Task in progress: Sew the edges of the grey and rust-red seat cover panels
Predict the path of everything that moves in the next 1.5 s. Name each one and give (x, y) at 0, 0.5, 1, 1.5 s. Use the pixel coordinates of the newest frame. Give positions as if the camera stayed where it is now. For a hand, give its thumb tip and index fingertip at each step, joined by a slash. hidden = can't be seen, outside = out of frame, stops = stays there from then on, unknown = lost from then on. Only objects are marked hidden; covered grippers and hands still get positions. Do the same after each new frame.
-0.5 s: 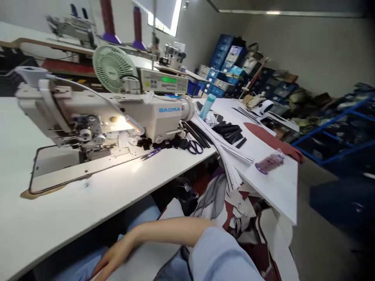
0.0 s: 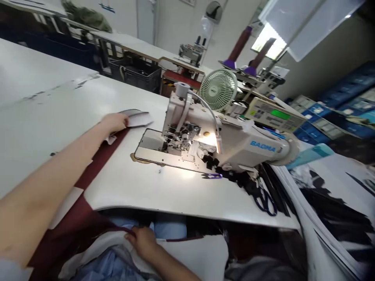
rust-red fabric panel with grey backing: (79, 219) (72, 186) (80, 183) (88, 181)
left hand: (128, 127)/(128, 125) (117, 147)/(111, 143) unknown
right hand: (126, 237)/(130, 235) (122, 180)/(112, 171) unknown

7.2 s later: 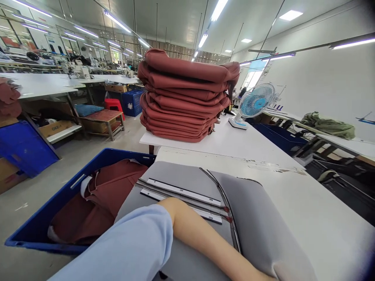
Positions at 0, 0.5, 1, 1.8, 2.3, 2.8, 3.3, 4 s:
grey seat cover panel with white strips: hidden hidden (245, 241) (272, 274) (263, 269) (258, 265) (258, 266) (265, 275)

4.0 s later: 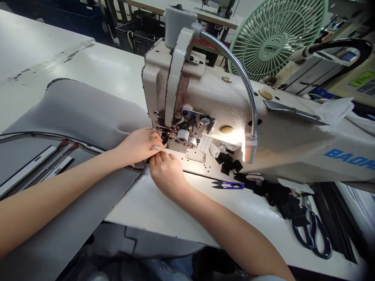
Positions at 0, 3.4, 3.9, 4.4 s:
rust-red fabric panel with grey backing: (155, 244) (161, 249) stops
grey seat cover panel with white strips: (60, 162) (47, 197) (53, 197) (58, 199)
left hand: (160, 147)/(161, 149) (157, 158)/(160, 157) (159, 157)/(162, 153) (162, 153)/(162, 153)

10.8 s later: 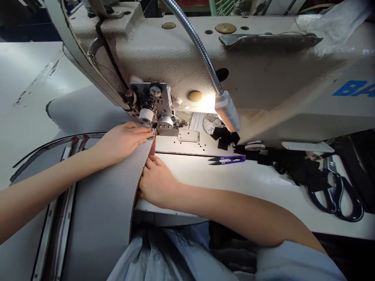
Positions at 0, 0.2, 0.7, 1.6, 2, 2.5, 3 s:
rust-red fabric panel with grey backing: (152, 150) (153, 150) (153, 149) (155, 146) (160, 174) (168, 220) (169, 221)
grey seat cover panel with white strips: (75, 191) (75, 192) (77, 192) (81, 189) (84, 195) (85, 190) (86, 184)
right hand: (137, 189)/(140, 182) (138, 186)/(141, 182) (142, 180)/(143, 180) (143, 175)/(143, 176) unknown

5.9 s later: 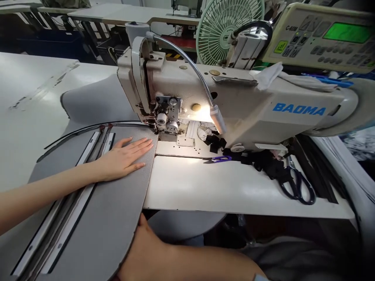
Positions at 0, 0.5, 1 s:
rust-red fabric panel with grey backing: (100, 276) (121, 252) (117, 249)
grey seat cover panel with white strips: (88, 180) (96, 168) (102, 162)
left hand: (144, 162)/(153, 145) (148, 144)/(152, 136) (148, 156)/(153, 145)

